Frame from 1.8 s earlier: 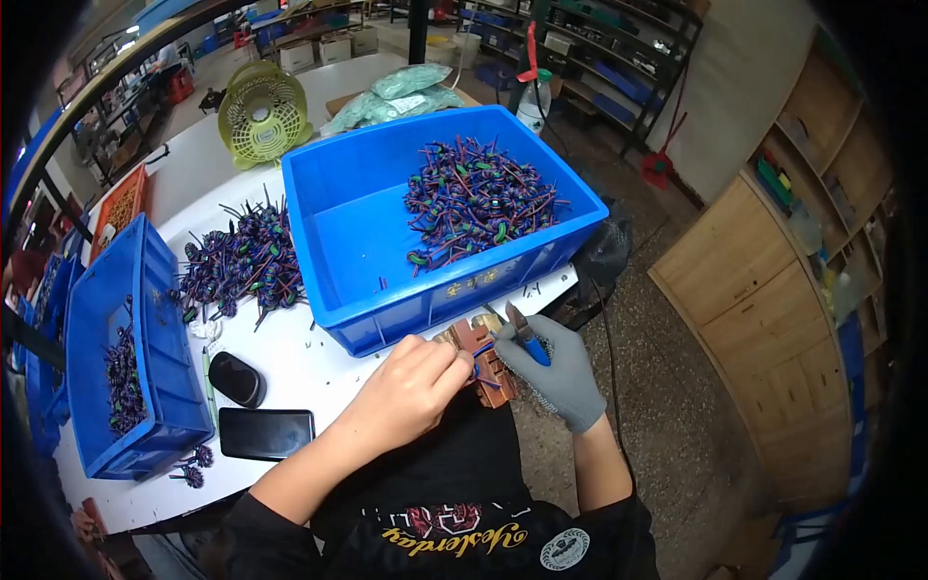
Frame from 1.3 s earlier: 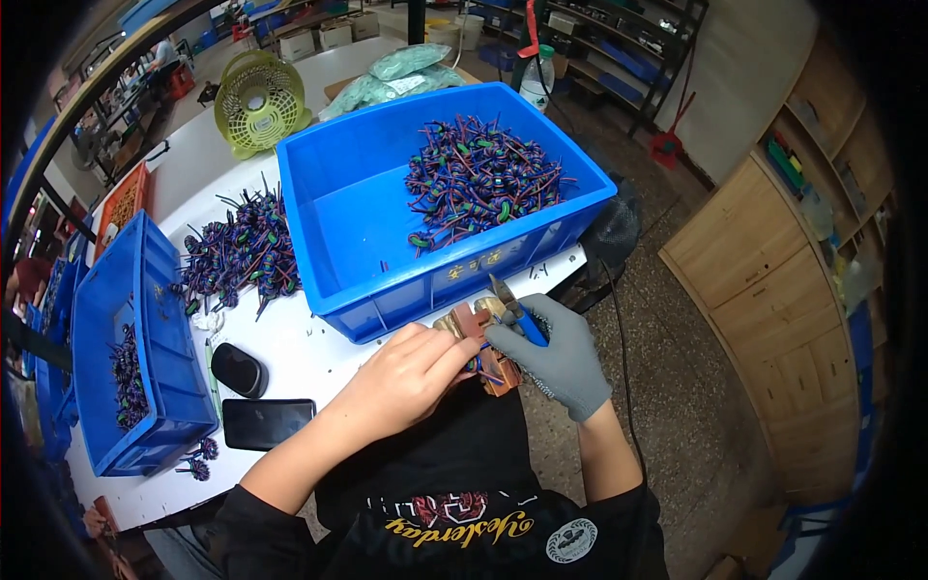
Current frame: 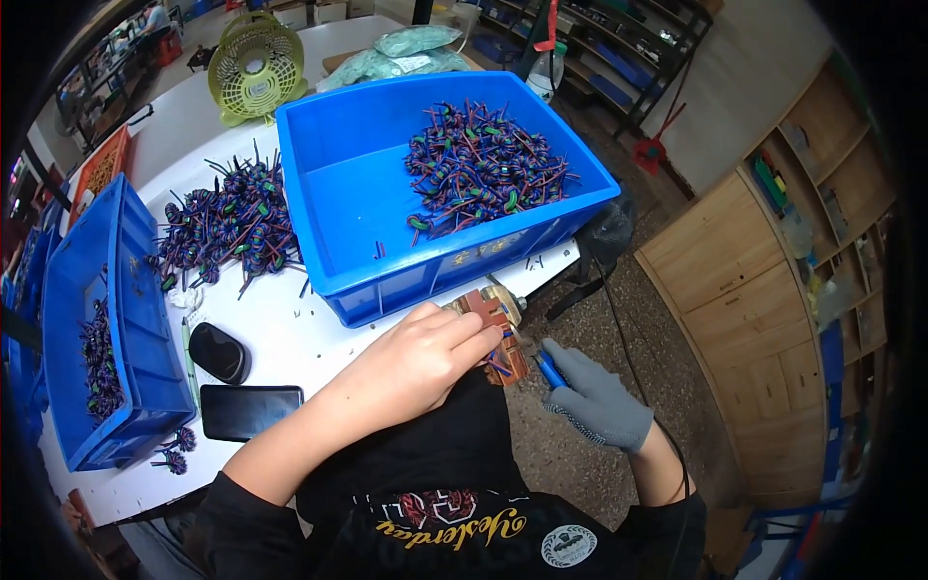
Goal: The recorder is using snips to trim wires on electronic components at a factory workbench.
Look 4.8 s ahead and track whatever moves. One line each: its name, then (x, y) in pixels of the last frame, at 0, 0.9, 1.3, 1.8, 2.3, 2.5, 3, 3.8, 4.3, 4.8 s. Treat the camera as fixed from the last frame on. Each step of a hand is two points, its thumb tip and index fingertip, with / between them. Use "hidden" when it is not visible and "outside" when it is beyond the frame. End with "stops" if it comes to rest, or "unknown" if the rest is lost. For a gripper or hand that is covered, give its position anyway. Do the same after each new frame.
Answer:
blue-handled snips: (544, 364) (548, 376) (547, 375) (545, 352) (541, 370) (531, 370) (522, 368) (529, 373) (531, 361) (526, 352)
right hand: (546, 394)/(550, 348) (545, 355)/(551, 408) (546, 355)/(539, 399) (541, 361)/(536, 370) (535, 347)/(538, 398) (533, 343)/(526, 399) (518, 357)/(507, 388) (532, 411)/(518, 399) (531, 384)/(537, 388) (531, 356)/(536, 399)

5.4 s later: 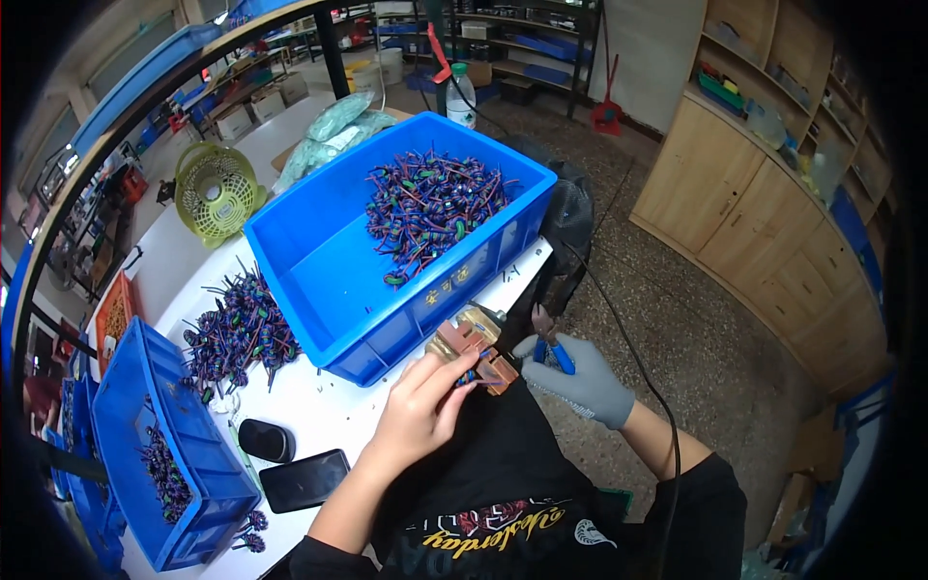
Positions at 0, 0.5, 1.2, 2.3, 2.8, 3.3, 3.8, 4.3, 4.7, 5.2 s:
blue-handled snips: (550, 339) (534, 387) (557, 370) (536, 433) (515, 442) (520, 453) (568, 410) (535, 356) (528, 331) (550, 374)
green ring coil with blue and purple wires: (468, 376) (469, 415) (489, 431) (174, 474) hidden hidden hidden hidden hidden hidden
green ring coil with blue and purple wires: hidden hidden hidden hidden hidden (225, 389) (395, 417) (475, 368) (462, 370) (468, 378)
left hand: (466, 388)/(475, 356) (476, 424)/(482, 393) (490, 432)/(486, 411) (190, 483)/(169, 466) (268, 397)/(261, 395) (227, 384)/(226, 397) (401, 418)/(390, 418) (470, 382)/(460, 378) (465, 388)/(466, 362) (470, 397)/(483, 356)
right hand: (524, 367)/(518, 372) (493, 402)/(488, 391) (509, 399)/(502, 394) (515, 450)/(506, 453) (501, 465)/(487, 466) (510, 477)/(495, 470) (530, 451)/(511, 424) (502, 373)/(498, 351) (496, 356)/(498, 350) (552, 400)/(533, 370)

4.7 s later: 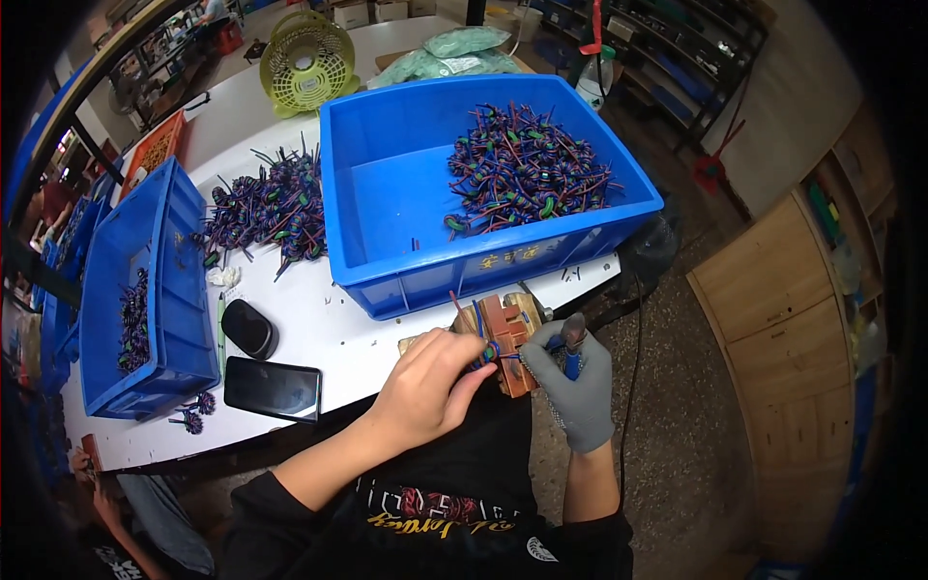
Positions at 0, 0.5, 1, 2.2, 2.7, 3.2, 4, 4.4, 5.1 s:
blue-handled snips: (570, 345) (566, 396) (557, 407) (568, 386) (552, 383) (558, 386) (562, 381) (563, 375) (595, 387)
green ring coil with blue and purple wires: (487, 352) (489, 364) (494, 362) (499, 364) (497, 359) (490, 357) (491, 359) (494, 354) (515, 343)
left hand: (481, 372)/(497, 347) (481, 383)/(516, 349) (487, 383)/(522, 348) (483, 382)/(523, 352) (483, 381)/(526, 347) (480, 379)/(525, 348) (482, 381)/(525, 348) (485, 379)/(528, 346) (509, 384)/(549, 338)
right hand: (527, 354)/(531, 349) (555, 423)/(552, 383) (560, 442)/(551, 392) (560, 394)/(558, 399) (562, 381)/(536, 409) (557, 411)/(550, 388) (557, 403)/(547, 395) (551, 397)/(559, 367) (584, 382)/(577, 381)

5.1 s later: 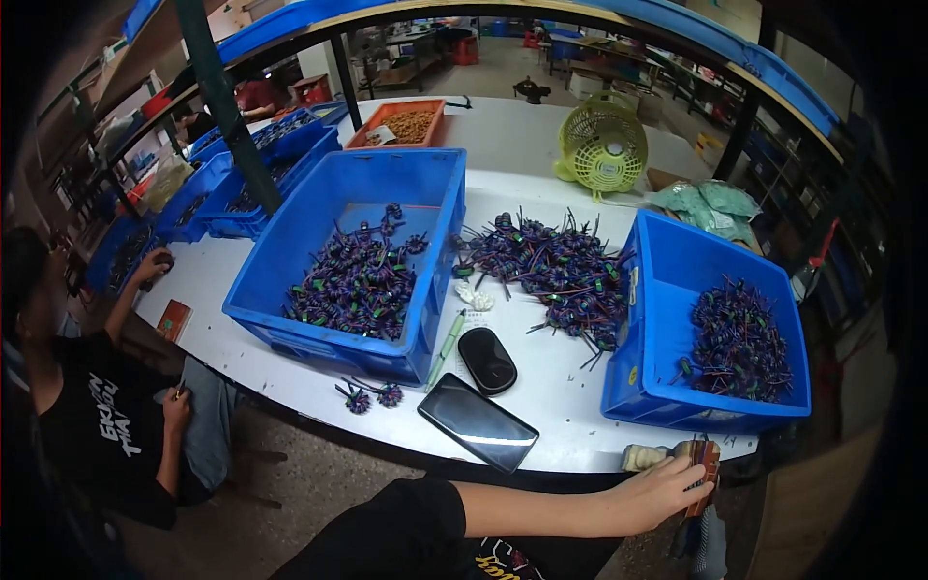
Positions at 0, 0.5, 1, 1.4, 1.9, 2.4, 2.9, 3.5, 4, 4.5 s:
blue-handled snips: (693, 531) (737, 495) (698, 440) (724, 456) (714, 471) (713, 489) (688, 529) (693, 502) (684, 512) (691, 508)
left hand: (657, 504)/(707, 481) (664, 499)/(696, 487) (664, 495)/(693, 489) (673, 483)/(701, 466) stops
right hand: (691, 524)/(681, 522) (720, 498)/(726, 476) (700, 459)/(704, 447) (709, 467)/(708, 460) (702, 479)/(708, 465) (697, 484)/(706, 467) (677, 552)/(681, 529) (686, 525)/(691, 504) (700, 505)/(669, 521) (683, 531)/(680, 506)

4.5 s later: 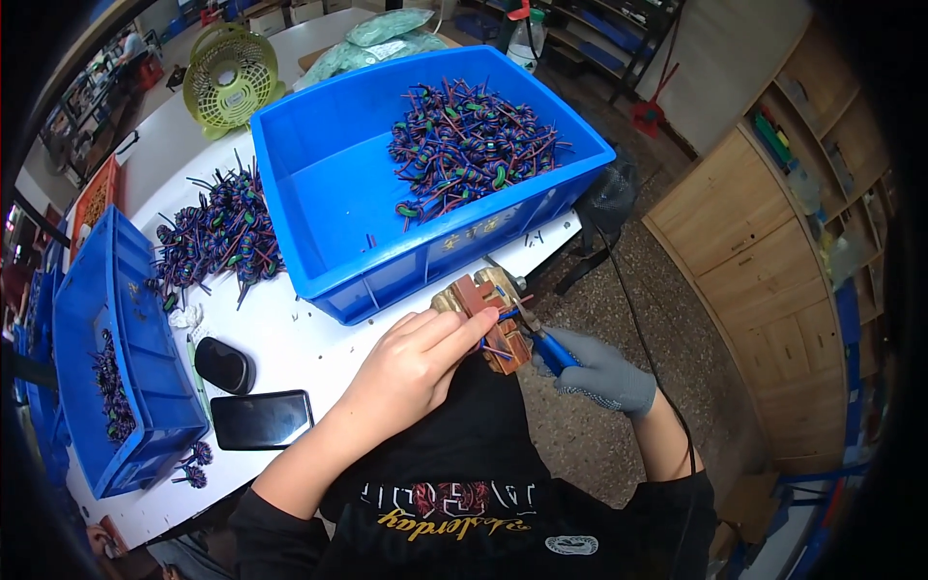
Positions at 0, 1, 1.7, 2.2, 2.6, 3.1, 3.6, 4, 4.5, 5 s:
blue-handled snips: (539, 339) (533, 342) (543, 344) (536, 345) (535, 345) (521, 395) (510, 407) (510, 402) (510, 400) (572, 380)
green ring coil with blue and purple wires: (484, 343) (483, 340) (483, 344) (482, 342) (486, 340) (403, 389) hidden hidden hidden hidden
right hand: (548, 371)/(528, 342) (538, 345)/(536, 372) (557, 383)/(537, 344) (536, 333)/(545, 375) (531, 328)/(545, 381) (533, 386)/(516, 412) (507, 390)/(495, 419) (510, 386)/(498, 414) (509, 390)/(496, 418) (554, 378)/(540, 364)

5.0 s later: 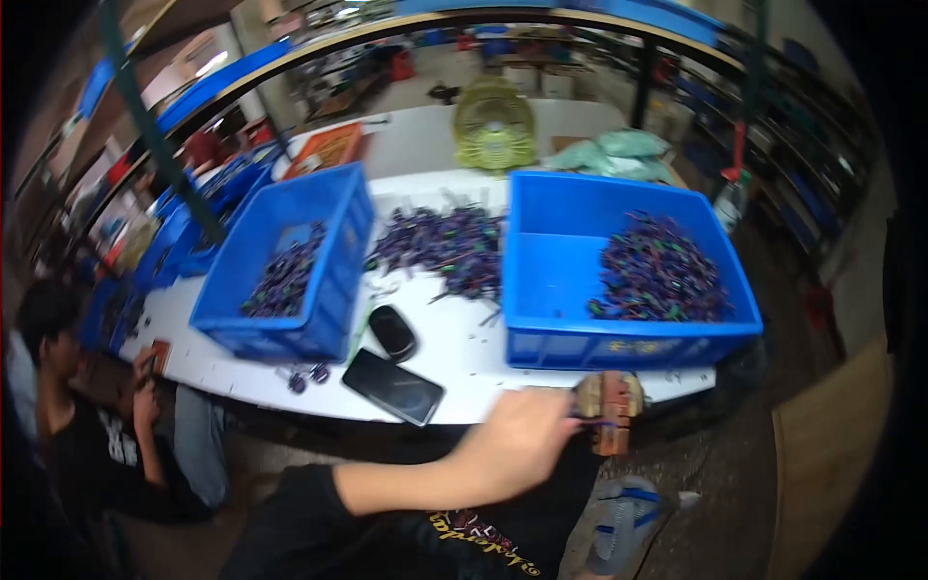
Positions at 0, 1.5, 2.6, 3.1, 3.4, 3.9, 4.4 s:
blue-handled snips: (638, 500) (657, 439) (638, 490) (641, 483) (635, 475) (633, 472) (637, 458)
green ring coil with blue and purple wires: (570, 420) (585, 424) (599, 434) (601, 432) (597, 432) stops
left hand: (561, 425)/(572, 401) (583, 428)/(609, 419) (586, 439)/(613, 430) (588, 436)/(612, 428) (587, 437)/(614, 425) (587, 437)/(622, 423) (579, 435)/(626, 422)
right hand: (627, 491)/(624, 475) (618, 432)/(629, 423) (630, 520)/(622, 503) (629, 508)/(637, 473) (634, 473)/(630, 470) (637, 469)/(616, 483) (630, 468)/(630, 458)

